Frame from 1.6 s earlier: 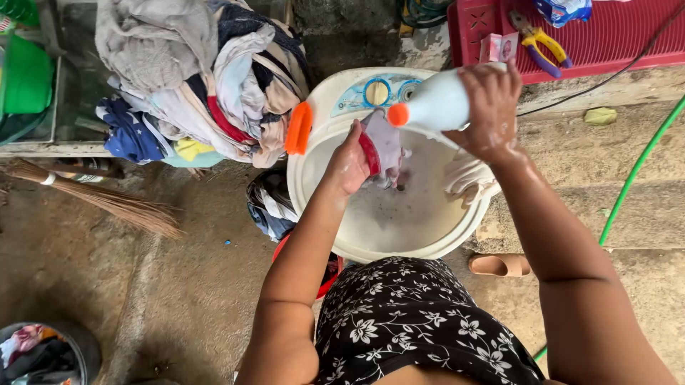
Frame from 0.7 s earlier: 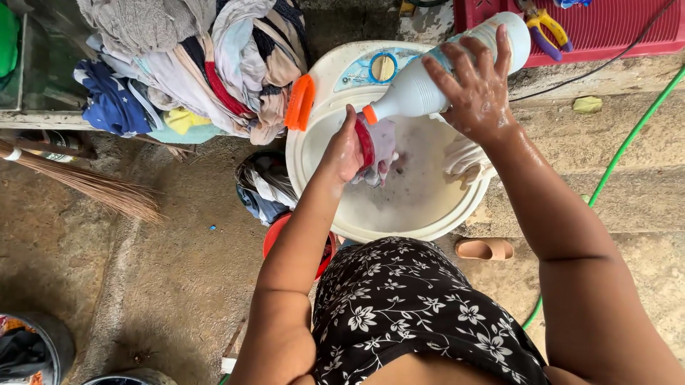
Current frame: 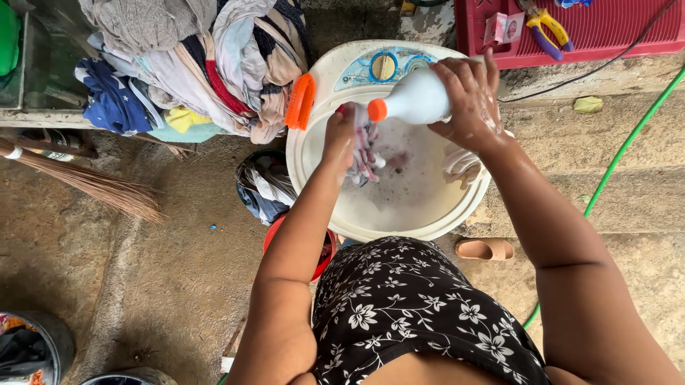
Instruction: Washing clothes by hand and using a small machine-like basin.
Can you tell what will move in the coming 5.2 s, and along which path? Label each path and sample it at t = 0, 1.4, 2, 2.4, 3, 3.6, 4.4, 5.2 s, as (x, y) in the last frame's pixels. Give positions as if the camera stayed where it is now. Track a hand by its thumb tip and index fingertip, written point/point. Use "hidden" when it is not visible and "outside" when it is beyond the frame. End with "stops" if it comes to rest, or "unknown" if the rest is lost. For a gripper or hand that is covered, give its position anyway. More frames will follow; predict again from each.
white bottle with orange cap: (430, 94) (448, 107) (453, 92) (447, 103) (439, 120) (449, 107) (463, 100) (547, 49)
small grey-white shirt with red trim: (364, 150) (379, 162) (376, 155) (370, 155) (370, 159) (379, 162) (382, 154) (377, 160)
left hand: (353, 105)/(361, 111) (364, 122)/(374, 121) (365, 115)/(372, 112) (373, 121)/(378, 114) (365, 110)/(374, 121) (373, 112)/(386, 122) (377, 109)/(391, 119) (371, 138)/(372, 143)
right hand: (429, 124)/(433, 63) (443, 139)/(444, 84) (442, 124)/(435, 77) (437, 136)/(438, 79) (439, 148)/(445, 93) (440, 139)/(432, 91) (451, 131)/(444, 86) (516, 74)/(568, 36)

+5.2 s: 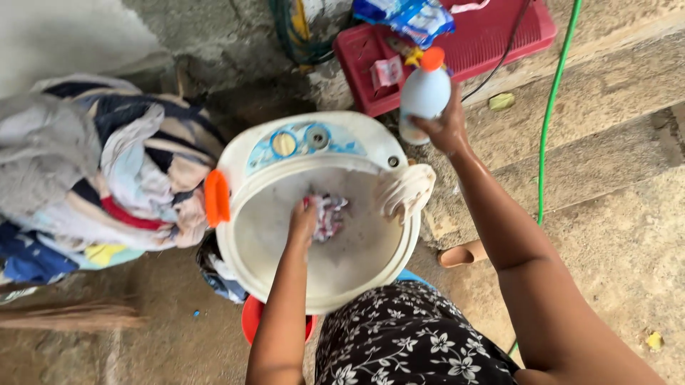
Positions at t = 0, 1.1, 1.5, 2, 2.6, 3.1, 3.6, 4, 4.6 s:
white bottle with orange cap: (424, 98) (481, 0) (413, 67) stops
small grey-white shirt with red trim: (326, 215) (326, 197) (316, 195) (290, 212) (296, 214) (301, 194) (297, 211) (306, 205) (302, 202)
left hand: (313, 198)/(317, 200) (328, 182)/(324, 190) (293, 170)/(293, 173) (329, 172)/(324, 185) (279, 160)/(281, 159) (283, 200)/(279, 189) (292, 177)/(295, 183) (262, 178)/(261, 169) (290, 191)/(271, 180)
right hand: (410, 120)/(441, 78) (435, 49)/(468, 24) (300, 180)/(306, 179) (322, 166)/(307, 166) (299, 242)/(306, 236) (331, 146)/(294, 155) (318, 185)/(305, 195) (309, 168)/(303, 185) (317, 194)/(313, 181)

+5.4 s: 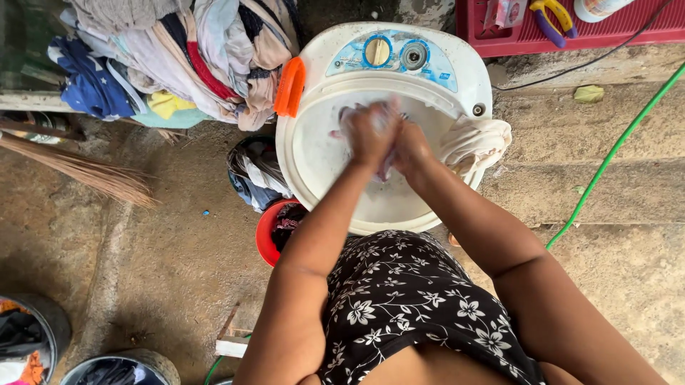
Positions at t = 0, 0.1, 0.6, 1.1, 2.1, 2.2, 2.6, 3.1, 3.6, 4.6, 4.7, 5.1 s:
small grey-white shirt with red trim: (375, 139) (366, 135) (400, 140) (382, 124) (397, 132) (398, 121) (404, 98) (381, 133) (403, 127) (392, 155) (393, 149) (391, 147)
left hand: (393, 105)/(390, 109) (417, 120)/(413, 127) (387, 92)/(395, 103) (391, 114)/(380, 105) (378, 90)/(376, 74) (385, 97)/(387, 85) (409, 77)/(423, 72) (310, 64)/(320, 75) (386, 112)/(385, 106) (407, 102)/(388, 112) (404, 100)/(390, 115) (413, 123)/(396, 86)
right hand: (393, 108)/(378, 112) (406, 102)/(390, 107) (397, 124)/(396, 124) (418, 93)/(393, 92) (416, 98)/(404, 105) (430, 84)/(414, 90) (403, 121)/(402, 108) (439, 118)/(442, 130) (445, 73)/(430, 82) (399, 152)/(416, 158) (418, 104)/(414, 132) (412, 136)/(410, 134)

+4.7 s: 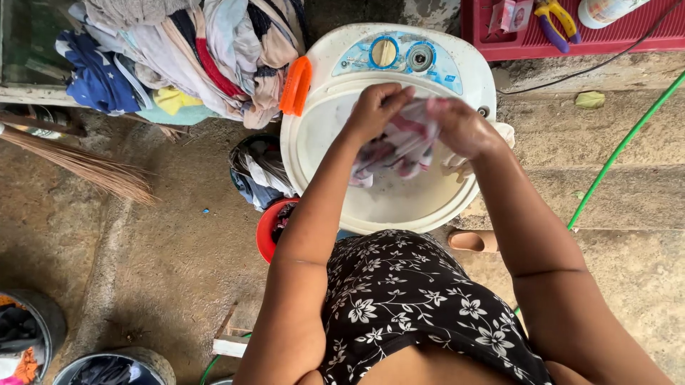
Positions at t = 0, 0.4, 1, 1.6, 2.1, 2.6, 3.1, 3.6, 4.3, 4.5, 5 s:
small grey-white shirt with red trim: (398, 142) (396, 141) (391, 136) (387, 150) (406, 137) (412, 144) (409, 126) (388, 146) (388, 152) (384, 144) (382, 162)
left hand: (411, 93)/(396, 109) (421, 115)/(404, 78) (421, 121)/(420, 111) (365, 102)/(358, 99) (314, 103)/(313, 121) (340, 103)/(347, 110) (381, 157)/(367, 132) (433, 151)/(422, 132) (336, 126)/(340, 124) (302, 123)/(309, 121) (364, 173)/(342, 140)
right hand: (425, 98)/(419, 126) (417, 131)/(414, 129) (436, 111)/(400, 99) (405, 115)/(386, 123) (487, 125)/(457, 116) (527, 106)/(449, 87) (460, 101)/(422, 98) (408, 118)/(389, 118) (423, 133)/(413, 131) (449, 136)/(442, 138) (414, 159)/(423, 155)

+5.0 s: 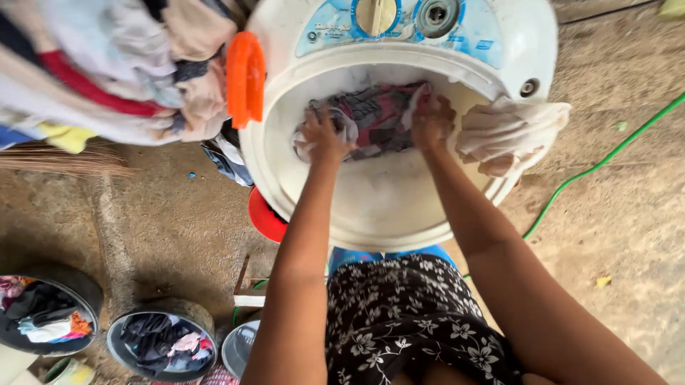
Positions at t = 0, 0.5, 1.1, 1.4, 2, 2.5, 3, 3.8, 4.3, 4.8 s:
small grey-white shirt with red trim: (372, 121) (381, 145) (375, 142) (394, 102) (410, 44) (379, 55) (396, 45) (374, 57) (385, 45) (271, 182)
left hand: (351, 141)/(318, 101) (360, 140)/(352, 128) (368, 151)/(363, 114) (381, 115)/(368, 78) (399, 110)/(377, 52) (318, 90)/(370, 67) (427, 141)/(417, 87) (403, 88)/(416, 58) (386, 55)/(389, 66) (296, 165)/(270, 154)
right hand: (413, 108)/(425, 100) (413, 130)/(415, 124) (387, 116)/(391, 115) (408, 83)/(396, 87) (437, 78)/(406, 85) (411, 100)/(384, 92) (438, 78)/(408, 75) (370, 148)/(379, 140) (393, 122)/(401, 114) (357, 107)/(358, 96)

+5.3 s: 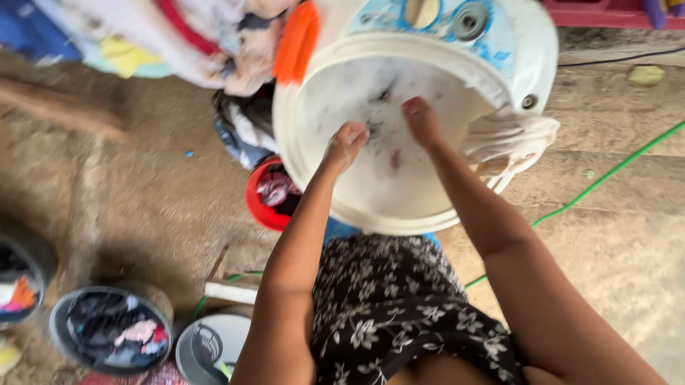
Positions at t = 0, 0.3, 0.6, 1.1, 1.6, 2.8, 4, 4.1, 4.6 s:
small black garment: hidden hidden hidden (399, 144) (421, 176) (340, 127) (361, 146) (373, 159) (377, 171)
red and purple garment: hidden hidden hidden (390, 100) (390, 100) (393, 141) (403, 149) (400, 165) (392, 183)
left hand: (367, 133)/(361, 128) (368, 142)/(367, 140) (370, 123)/(371, 123) (379, 97)/(393, 103) (471, 151)/(463, 154) (344, 139)/(342, 127) (406, 181)/(400, 172) (408, 203)/(405, 189) (381, 170)/(373, 162)
right hand: (403, 106)/(406, 106) (374, 101)/(375, 93) (388, 133)/(387, 126) (425, 132)/(415, 125) (435, 151)/(427, 156) (402, 120)/(401, 119) (450, 123)/(459, 126) (434, 130)/(442, 129) (383, 173)/(386, 158)

